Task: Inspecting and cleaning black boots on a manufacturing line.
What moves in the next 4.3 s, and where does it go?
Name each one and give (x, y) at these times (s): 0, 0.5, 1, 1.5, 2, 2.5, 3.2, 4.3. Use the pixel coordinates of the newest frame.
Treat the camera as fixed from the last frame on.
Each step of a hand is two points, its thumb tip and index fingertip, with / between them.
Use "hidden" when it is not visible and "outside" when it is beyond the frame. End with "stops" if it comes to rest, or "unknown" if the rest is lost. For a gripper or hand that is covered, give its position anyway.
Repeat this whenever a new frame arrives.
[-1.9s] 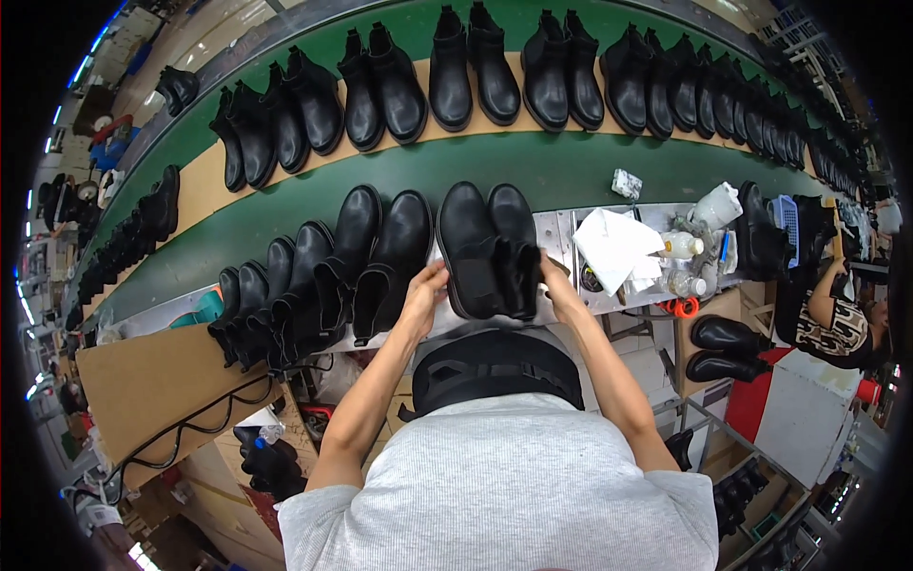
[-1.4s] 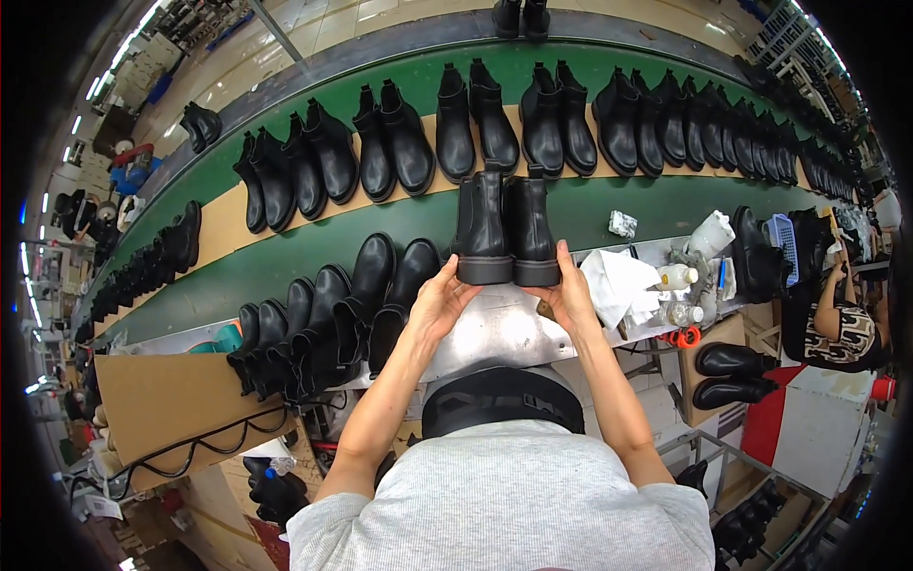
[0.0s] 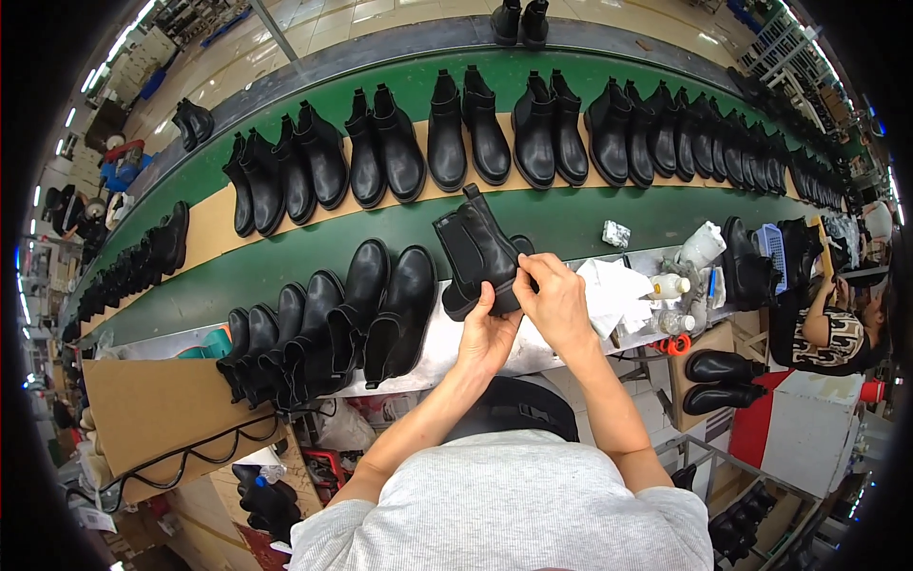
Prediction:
black ankle boot: (479, 254) (470, 255) (470, 256) (466, 274) (465, 281) (462, 287) (441, 342) (460, 351)
white cloth: (609, 294) (609, 294) (609, 294) (609, 294) (599, 294) (582, 294) (649, 360) (556, 306)
left hand: (482, 283)/(500, 271) (476, 284)/(498, 273) (473, 282)/(498, 271) (463, 321)/(461, 247) (466, 314)/(462, 253) (463, 316)/(456, 259) (461, 358)/(440, 283) (479, 355)/(425, 301)
right hand: (522, 274)/(524, 261) (510, 269)/(514, 260) (515, 252)/(516, 248) (489, 298)/(491, 260) (601, 275)/(608, 260) (596, 317)/(594, 296) (684, 340)/(687, 334) (577, 307)/(535, 278)

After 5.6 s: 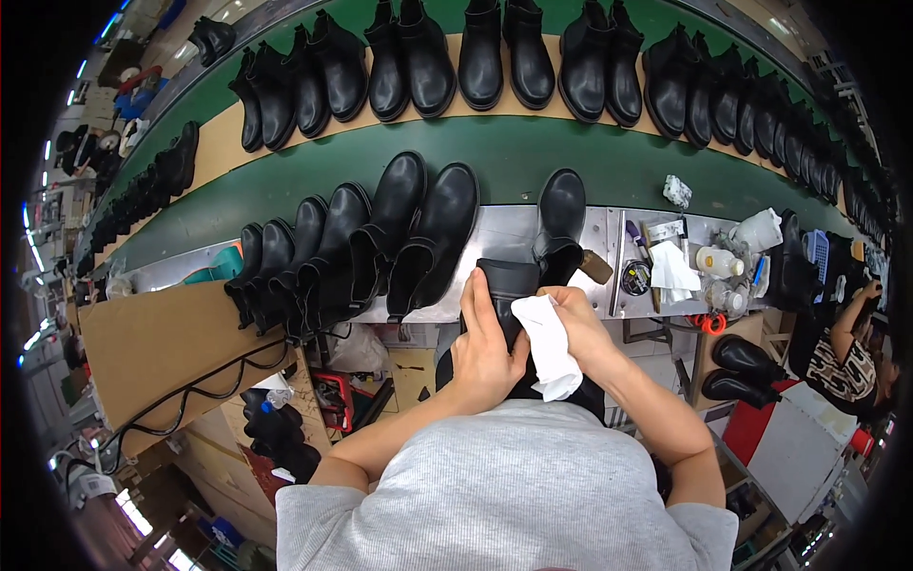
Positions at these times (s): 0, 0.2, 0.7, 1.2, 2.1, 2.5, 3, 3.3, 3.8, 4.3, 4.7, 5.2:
white cloth: (548, 345) (549, 351) (547, 353) (550, 355) (539, 357) (535, 351) (552, 350) (558, 353) (558, 355) (617, 313) (623, 256) (623, 256)
left hand: (522, 336)/(472, 271) (518, 339)/(470, 271) (522, 337)/(476, 269) (523, 337)/(477, 270) (523, 338)/(479, 270) (523, 337)/(479, 270) (523, 337)/(483, 269) (523, 338)/(483, 269) (523, 337)/(483, 269) (521, 328)/(482, 262) (522, 323)/(487, 259) (519, 320)/(487, 253)
right hand: (529, 300)/(532, 320) (529, 307)/(531, 321) (526, 309)/(530, 323) (528, 310)/(531, 321) (527, 327)/(530, 326) (527, 322)/(530, 328) (532, 312)/(537, 321) (535, 314)/(539, 322) (535, 318)/(537, 321) (619, 285)/(613, 275) (657, 262)/(662, 258) (680, 288)/(687, 279)

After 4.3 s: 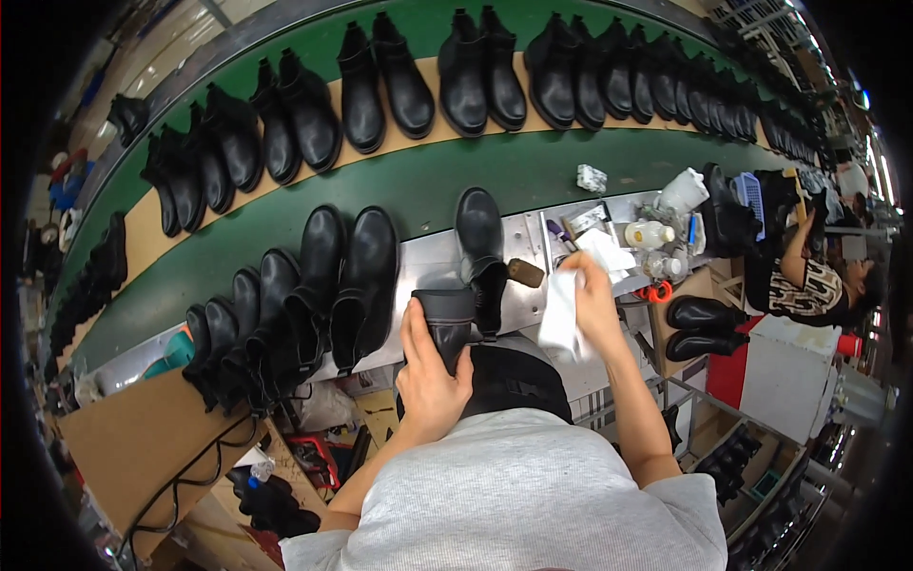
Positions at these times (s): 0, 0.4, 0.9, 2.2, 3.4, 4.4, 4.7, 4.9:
black ankle boot: (447, 323) (453, 321) (452, 317) (450, 316) (463, 307) stops
white cloth: (561, 314) (556, 256) stops
white cloth: (606, 253) (606, 253) (615, 269) (597, 289) (498, 350) (503, 356) (507, 353) (505, 364)
left hand: (466, 353)/(413, 299) (467, 348)/(417, 295) (463, 346)/(416, 289) (462, 345)/(417, 285) (475, 353)/(428, 288) stops
right hand: (557, 287)/(548, 279) (593, 252)/(598, 247) (621, 273)/(626, 262) (615, 276)/(631, 255) (480, 323)/(483, 280) (490, 331)/(491, 282) stops

